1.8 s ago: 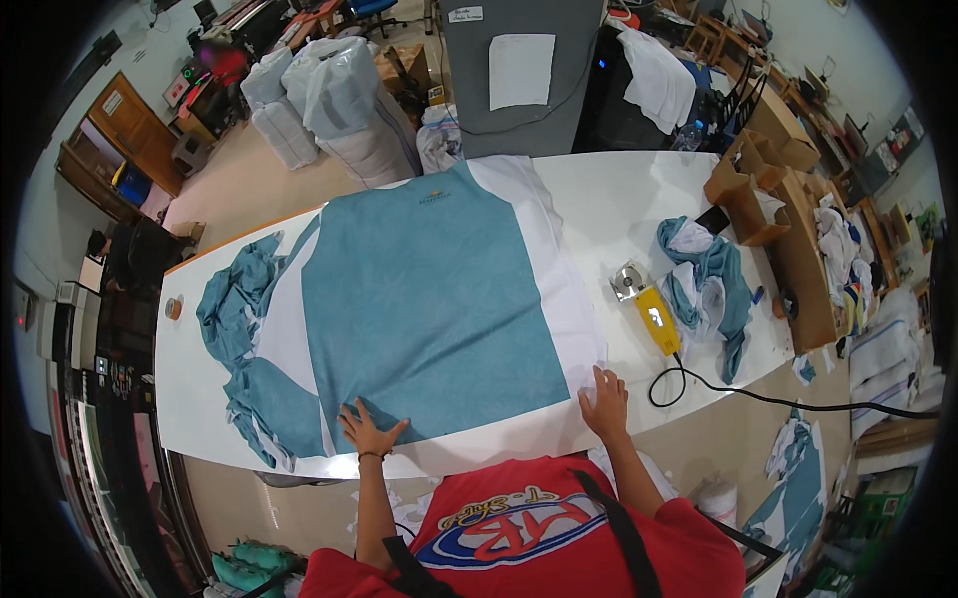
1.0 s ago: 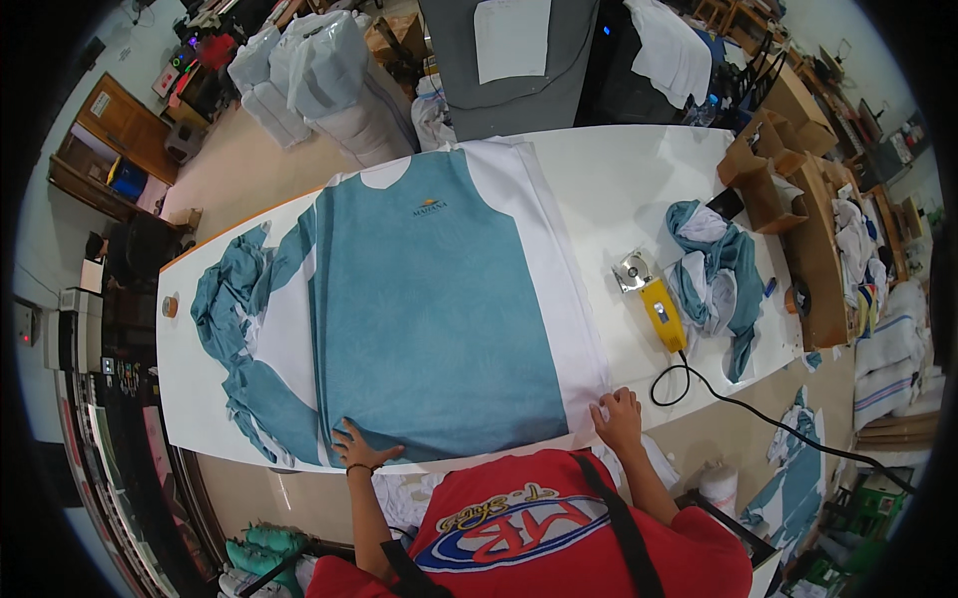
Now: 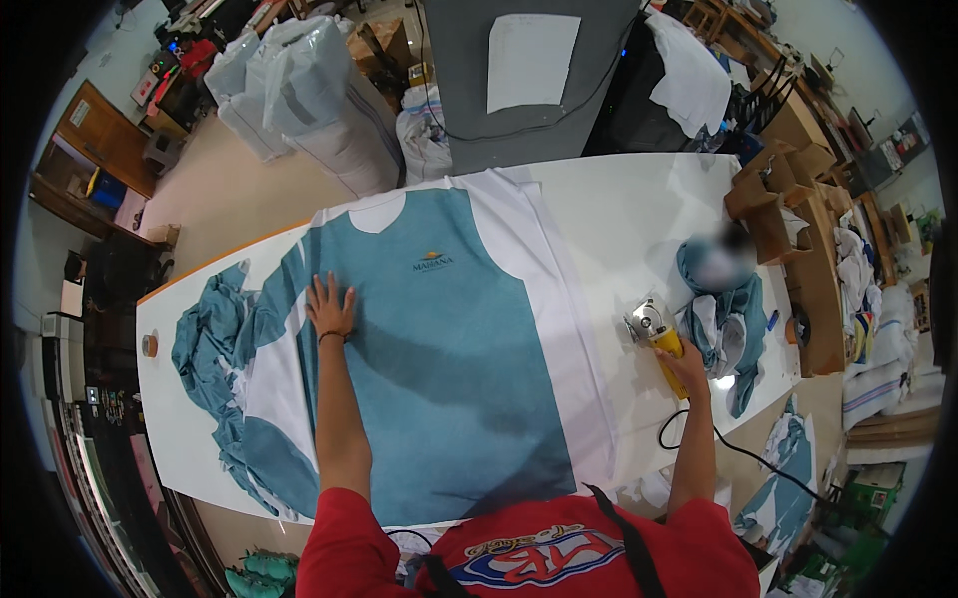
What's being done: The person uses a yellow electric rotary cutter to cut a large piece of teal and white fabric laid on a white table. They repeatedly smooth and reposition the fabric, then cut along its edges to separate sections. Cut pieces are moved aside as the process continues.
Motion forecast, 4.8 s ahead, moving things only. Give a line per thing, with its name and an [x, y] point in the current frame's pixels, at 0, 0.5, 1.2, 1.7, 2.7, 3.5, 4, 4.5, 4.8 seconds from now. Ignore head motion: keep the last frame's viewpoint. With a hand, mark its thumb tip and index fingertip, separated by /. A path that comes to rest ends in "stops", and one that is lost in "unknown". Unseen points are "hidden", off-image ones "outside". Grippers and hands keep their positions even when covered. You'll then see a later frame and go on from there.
yellow electric rotary cutter: [663, 344] [663, 347] [632, 479] [617, 506] [602, 517] [592, 515] [592, 507] [589, 483] [584, 459]
left hand: [354, 290]/[330, 274] [387, 368]/[356, 340] [457, 501]/[430, 466] [447, 496]/[422, 463] [419, 498]/[393, 472] stops
right hand: [657, 350]/[671, 342] [657, 364]/[668, 350] [620, 504]/[639, 484] [604, 528]/[622, 513] [589, 536]/[612, 520] [579, 532]/[607, 516] [580, 525]/[606, 510] [578, 504]/[603, 490] [574, 482]/[600, 469]

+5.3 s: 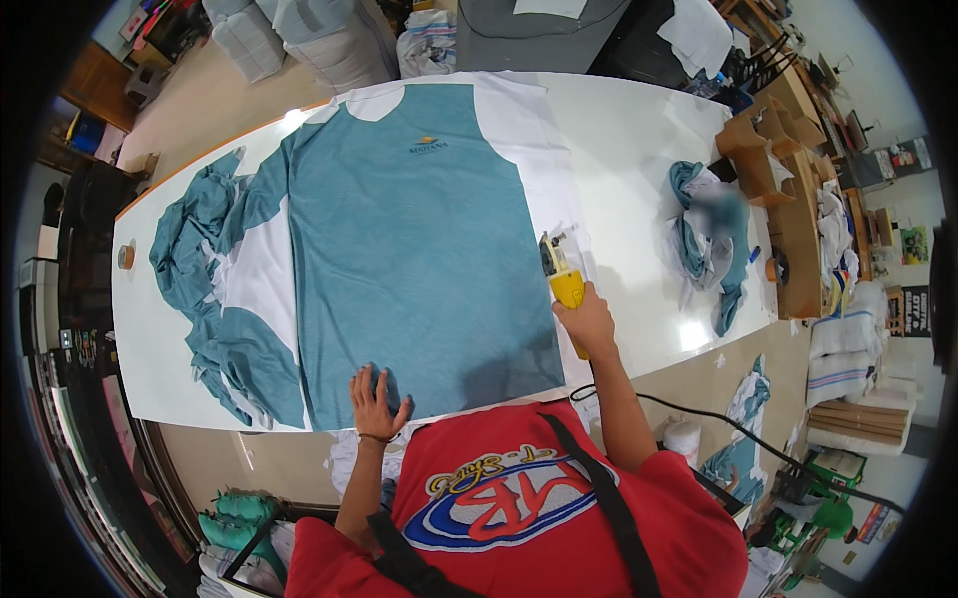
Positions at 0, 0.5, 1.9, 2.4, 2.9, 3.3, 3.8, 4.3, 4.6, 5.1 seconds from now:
yellow electric rotary cutter: [564, 281] [547, 204] [595, 347] [568, 297] [568, 285] [554, 280] [535, 259] [530, 215] [537, 180] [578, 210]
large teal and white fabric: [392, 262] [392, 262] [380, 281] [379, 281] [379, 288] [380, 285] [387, 280] [394, 275] [393, 278] [385, 276]
left hand: [405, 399]/[383, 372] [408, 402]/[385, 374] [457, 354]/[447, 344] [494, 366]/[489, 356] [491, 369]/[489, 360] [492, 367]/[489, 359] [494, 369]/[494, 359] [498, 369]/[499, 357] [501, 371]/[503, 358] [503, 312]/[501, 294]
right hand: [557, 306]/[582, 295] [540, 227]/[567, 217] [592, 372]/[603, 357] [575, 329]/[589, 301] [575, 313]/[585, 286] [559, 308]/[574, 285] [532, 288]/[554, 273] [517, 239]/[546, 233] [519, 196]/[551, 197] [566, 226]/[576, 224]

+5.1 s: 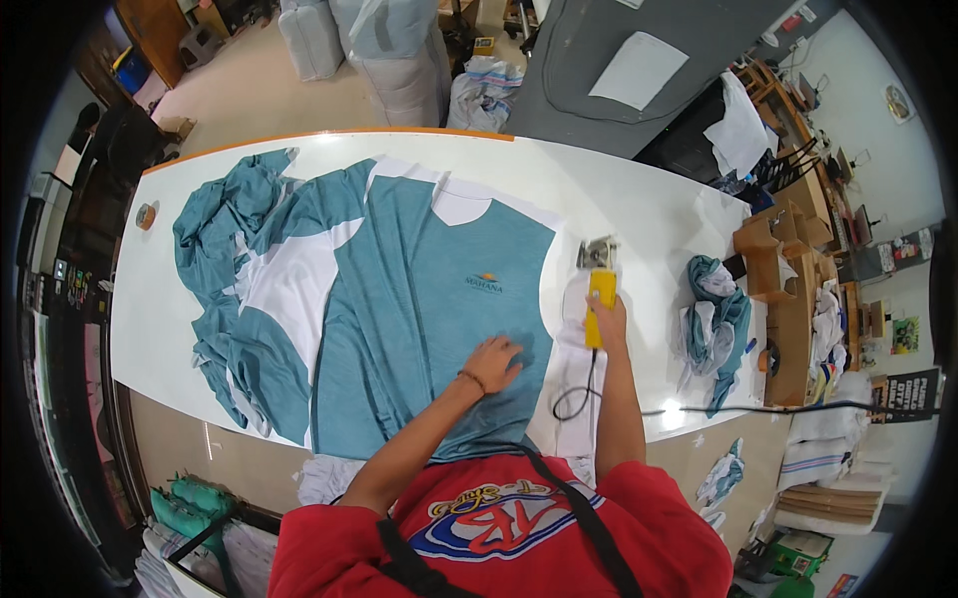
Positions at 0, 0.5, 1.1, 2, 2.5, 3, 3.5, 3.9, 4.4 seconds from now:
yellow electric rotary cutter: [600, 284] [631, 423] [605, 407] [598, 379] [580, 346] [566, 311] [578, 295] [569, 290] [565, 291]
large teal and white fabric: [398, 311] [391, 332] [395, 344] [386, 339] [381, 340] [378, 339] [377, 343] [376, 348] [374, 351]
left hand: [517, 369]/[517, 352] [518, 433]/[519, 416] [497, 395]/[490, 365] [492, 402]/[483, 371] [493, 403]/[482, 373] [489, 407]/[473, 375] [496, 422]/[465, 393] [475, 436]/[443, 420] [472, 437]/[441, 423]
right hand: [587, 297]/[595, 296] [622, 441]/[637, 428] [603, 429]/[621, 415] [596, 402]/[614, 385] [581, 372]/[598, 355] [574, 336]/[585, 313] [600, 306]/[588, 283] [594, 296]/[576, 277] [591, 297]/[573, 277]

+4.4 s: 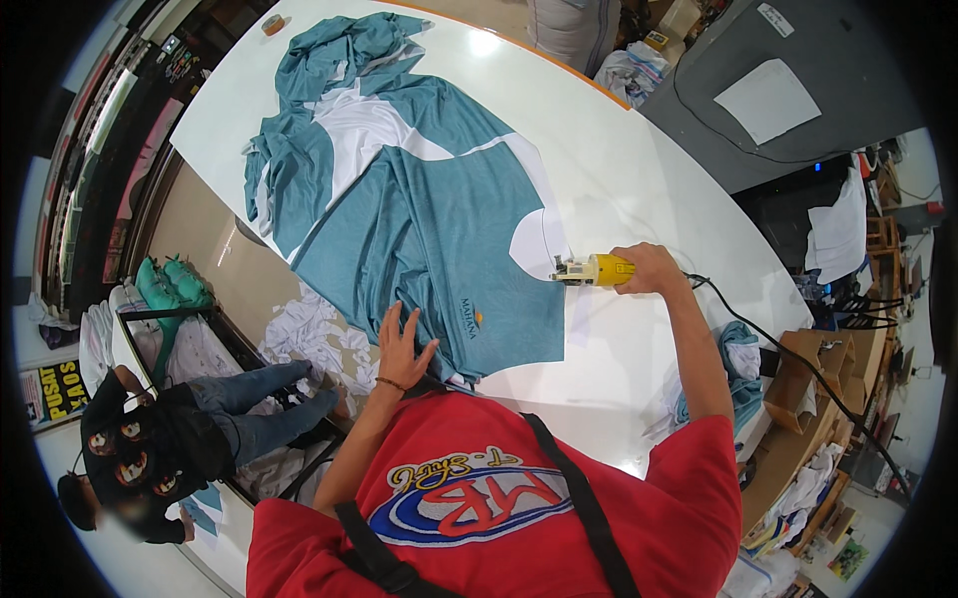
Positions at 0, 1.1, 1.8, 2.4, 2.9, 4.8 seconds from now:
yellow electric rotary cutter: [602, 271] [589, 276] [576, 276] [564, 273] [553, 263] [521, 325]
large teal and white fabric: [401, 212] hidden [396, 209] [396, 205] [395, 207] [393, 191]
right hand: [621, 290]/[616, 263] [606, 297]/[605, 269] [586, 302]/[595, 276] [572, 301]/[585, 275] [559, 291]/[575, 267] [501, 348]/[530, 345]

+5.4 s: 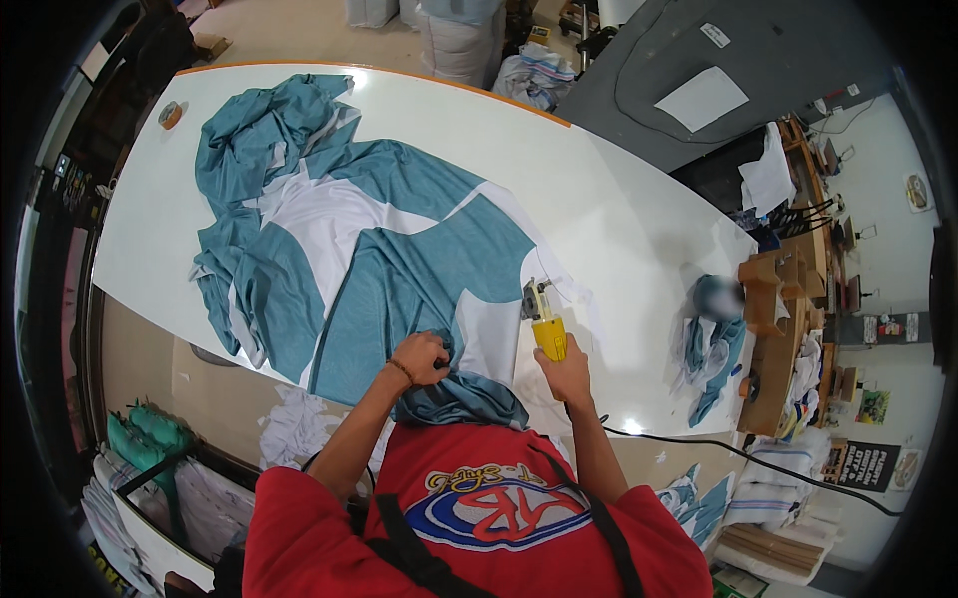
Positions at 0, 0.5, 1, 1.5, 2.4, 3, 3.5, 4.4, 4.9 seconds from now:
yellow electric rotary cutter: [546, 329] [545, 316] [544, 296] [547, 325] [547, 307] [546, 293] [548, 283] [598, 295] [637, 387]
left hand: [445, 372]/[440, 366] [446, 374]/[441, 367] [446, 374]/[444, 367] [448, 376]/[445, 369] [449, 376]/[447, 368] [448, 377]/[448, 367] [448, 375]/[448, 367] [483, 316]/[482, 291] [498, 363]/[483, 309]
right hand: [539, 352]/[557, 345] [536, 337]/[555, 334] [532, 316]/[552, 313] [535, 345]/[553, 339] [535, 327]/[553, 326] [531, 310]/[552, 310] [530, 300]/[554, 300] [591, 298]/[590, 301] [628, 399]/[634, 395]

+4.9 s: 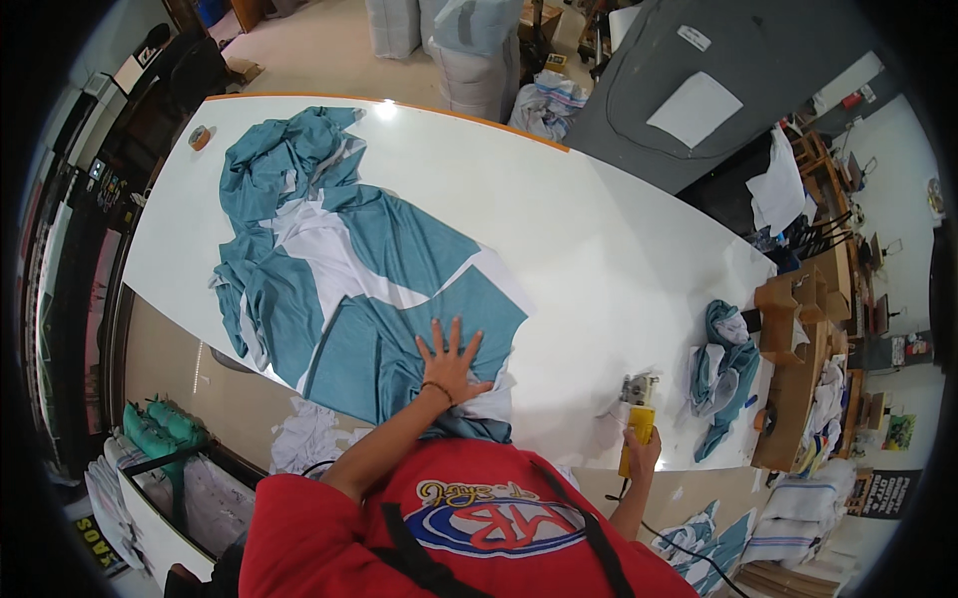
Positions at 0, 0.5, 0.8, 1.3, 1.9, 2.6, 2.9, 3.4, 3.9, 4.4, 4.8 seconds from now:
yellow electric rotary cutter: [639, 419] [570, 385] [565, 365] [555, 352] [528, 321] [503, 293] [555, 330] [677, 405] [679, 378] [684, 348] [685, 357]
white fabric scraps: [611, 404] [611, 404] [611, 404] [611, 404] [611, 404] [611, 404] [611, 404] [611, 404] [622, 429] [224, 394] [268, 454]
right hand: [628, 431]/[636, 427] [568, 408]/[585, 387] [565, 387]/[583, 366] [558, 375]/[575, 353] [536, 347]/[554, 319] [514, 321]/[531, 298] [555, 358]/[569, 342] [659, 418]/[661, 418] [662, 392]/[662, 391] [677, 352]/[679, 356] [560, 385]/[570, 372]

